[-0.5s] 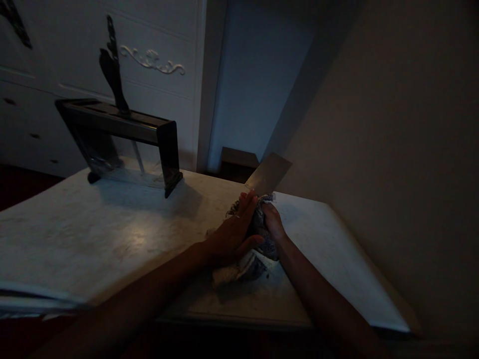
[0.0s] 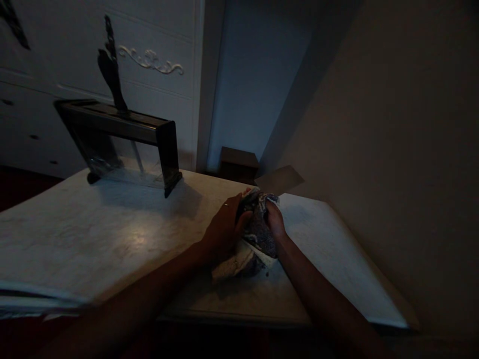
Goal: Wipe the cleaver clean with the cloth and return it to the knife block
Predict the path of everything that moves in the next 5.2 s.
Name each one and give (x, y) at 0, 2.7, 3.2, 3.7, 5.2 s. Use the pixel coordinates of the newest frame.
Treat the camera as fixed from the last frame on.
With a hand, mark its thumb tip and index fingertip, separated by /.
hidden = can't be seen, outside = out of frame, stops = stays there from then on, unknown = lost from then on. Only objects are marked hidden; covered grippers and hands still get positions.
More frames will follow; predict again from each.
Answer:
steel cleaver with black handle: (272, 184) (280, 194) (277, 185) (280, 187) (269, 182)
left hand: (250, 213)/(248, 195) (251, 215)/(246, 194) (249, 215)/(244, 197) (241, 212)/(235, 193) (231, 219)/(234, 219)

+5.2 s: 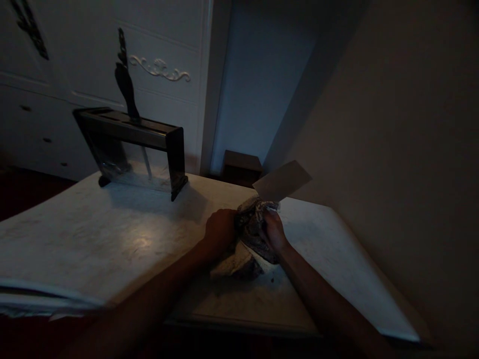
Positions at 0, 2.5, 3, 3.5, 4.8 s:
steel cleaver with black handle: (274, 186) (232, 198) (233, 205) (230, 193) (56, 6)
patterned cloth: (250, 240) hidden hidden (240, 243) (234, 239)
left hand: (235, 223)/(239, 223) (188, 216)/(177, 204) (196, 232)/(185, 210) (185, 206)/(170, 186) unknown

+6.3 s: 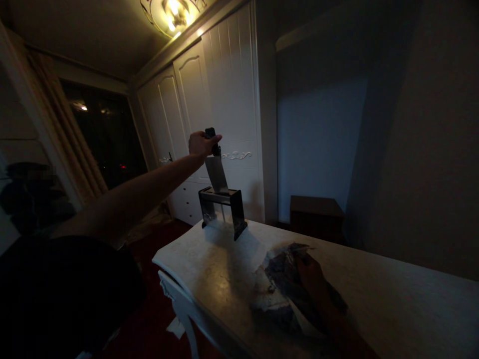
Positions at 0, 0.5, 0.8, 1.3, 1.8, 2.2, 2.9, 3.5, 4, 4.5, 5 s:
steel cleaver with black handle: (216, 170) (218, 171) (220, 180) (226, 190) stops
patterned cloth: (286, 287) (285, 288) (283, 288) (283, 288) (281, 288) (279, 288) (279, 286) (278, 280) (259, 266) (259, 269) (260, 281)
right hand: (295, 254)/(289, 257) (296, 254)/(290, 256) (295, 254)/(289, 255) (297, 254)/(290, 255) (295, 254)/(291, 258) (297, 254)/(291, 257) (299, 252)/(297, 249) (309, 253)/(317, 244) (274, 270)/(273, 254) (272, 276)/(273, 256) (279, 273)/(274, 253)

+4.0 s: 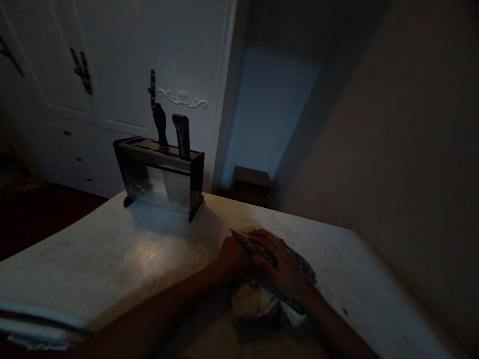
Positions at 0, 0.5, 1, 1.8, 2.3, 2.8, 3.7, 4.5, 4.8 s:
patterned cloth: (271, 281) (273, 288) (285, 314) (336, 335) (409, 304) (429, 312) (404, 304) stops
left hand: (257, 256)/(259, 246) (254, 260)/(255, 251) (249, 256)/(252, 250) (245, 245)/(241, 254) (245, 245)/(242, 256) (245, 244)/(242, 253) (201, 207)/(208, 208) (138, 187)/(138, 176) (138, 186)/(143, 183)
right hand: (252, 258)/(247, 238) (248, 263)/(246, 239) (252, 257)/(245, 235) (291, 308)/(274, 259) (376, 279)/(361, 271) (373, 273)/(365, 261) (231, 211)/(239, 224) (188, 196)/(195, 179) (191, 197)/(199, 179)

